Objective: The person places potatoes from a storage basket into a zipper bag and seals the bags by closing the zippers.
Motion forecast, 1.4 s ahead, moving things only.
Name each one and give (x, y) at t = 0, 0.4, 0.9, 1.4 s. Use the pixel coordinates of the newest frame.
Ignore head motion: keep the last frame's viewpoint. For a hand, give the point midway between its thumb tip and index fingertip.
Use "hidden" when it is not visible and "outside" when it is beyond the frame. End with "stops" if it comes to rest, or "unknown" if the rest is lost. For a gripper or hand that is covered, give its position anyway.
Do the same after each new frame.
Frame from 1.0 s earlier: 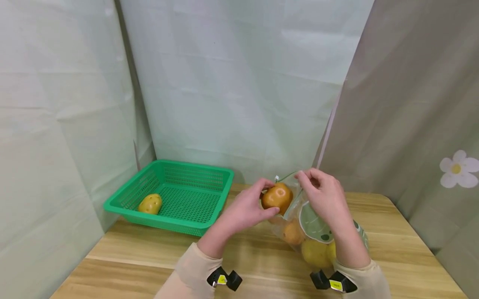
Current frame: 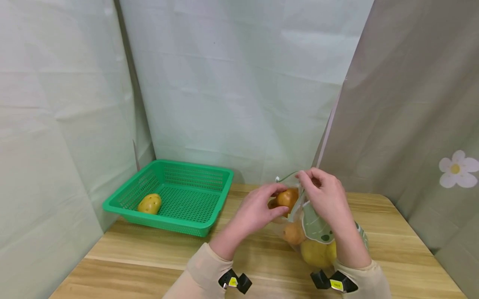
left hand: (280, 199) (278, 200) (274, 194) (260, 187)

